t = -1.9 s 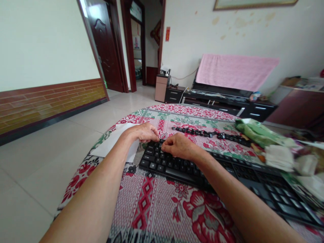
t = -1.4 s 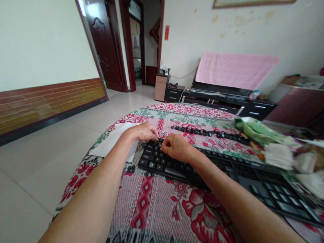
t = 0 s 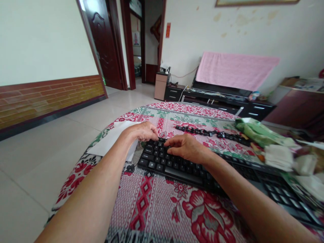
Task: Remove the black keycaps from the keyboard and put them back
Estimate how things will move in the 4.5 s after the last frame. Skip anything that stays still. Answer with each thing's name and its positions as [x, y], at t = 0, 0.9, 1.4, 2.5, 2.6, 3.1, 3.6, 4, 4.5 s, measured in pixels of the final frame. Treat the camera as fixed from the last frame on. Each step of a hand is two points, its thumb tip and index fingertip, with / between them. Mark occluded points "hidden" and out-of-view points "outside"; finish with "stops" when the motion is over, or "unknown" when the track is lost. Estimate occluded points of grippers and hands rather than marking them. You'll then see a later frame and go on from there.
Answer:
black keycap: [166, 147] [168, 149] [166, 150] [168, 148] [168, 148] [177, 127] [174, 123] hidden hidden
right hand: [171, 151]/[165, 148] [176, 151]/[168, 153] [173, 150]/[166, 152] [170, 148]/[171, 152] [170, 149]/[172, 153] [180, 127]/[179, 129] [175, 124]/[174, 124] [177, 149]/[172, 147] [176, 150]/[175, 153]

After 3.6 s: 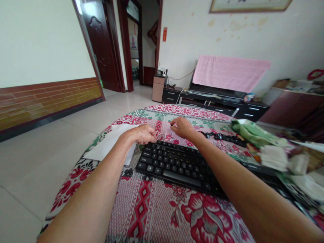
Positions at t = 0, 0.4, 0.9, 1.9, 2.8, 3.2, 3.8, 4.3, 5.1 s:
left hand: [155, 141]/[155, 142] [155, 141]/[155, 142] [155, 142]/[155, 142] [155, 142]/[155, 142] [170, 153]/[164, 151] stops
right hand: [173, 126]/[171, 126] [175, 151]/[170, 149] [174, 153]/[173, 155] [176, 155]/[176, 159] [174, 156]/[178, 158] [175, 157]/[176, 157] [175, 157]/[170, 150] [174, 157]/[173, 152] [175, 156]/[177, 157]

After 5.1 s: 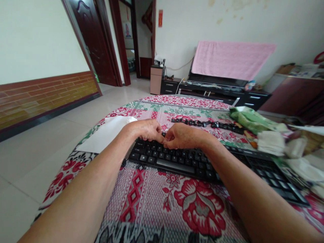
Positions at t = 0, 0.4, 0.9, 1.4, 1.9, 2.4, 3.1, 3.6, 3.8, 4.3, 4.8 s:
black keycap: [165, 142] [165, 141] [165, 141] [165, 143] [166, 142] [166, 140] [175, 119] [172, 119] [172, 118] hidden hidden
left hand: [165, 143]/[159, 141] [166, 143]/[158, 141] [163, 141]/[158, 141] [164, 144]/[159, 142] [164, 145]/[159, 141] [164, 144]/[158, 140] [164, 141]/[159, 140] [163, 131]/[157, 132] [163, 130]/[157, 132] [164, 132]/[157, 133] [164, 134]/[158, 135]
right hand: [169, 145]/[171, 146] [171, 145]/[171, 147] [172, 146]/[173, 148] [169, 146]/[168, 146] [171, 144]/[170, 147] [171, 144]/[171, 147] [180, 118]/[178, 119] [174, 120]/[172, 119] [174, 118]/[172, 118] [176, 145]/[172, 146] [174, 146]/[171, 148]

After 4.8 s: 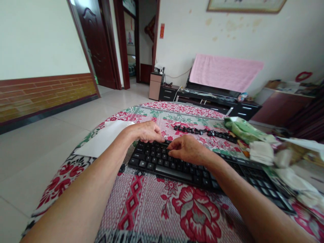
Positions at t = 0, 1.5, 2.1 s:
black keycap: [169, 151] [170, 144] [175, 128]
left hand: [163, 140]/[158, 141] [169, 152]/[163, 150] [169, 143]/[162, 144]
right hand: [173, 153]/[169, 154] [176, 145]/[173, 148] [178, 127]/[173, 129]

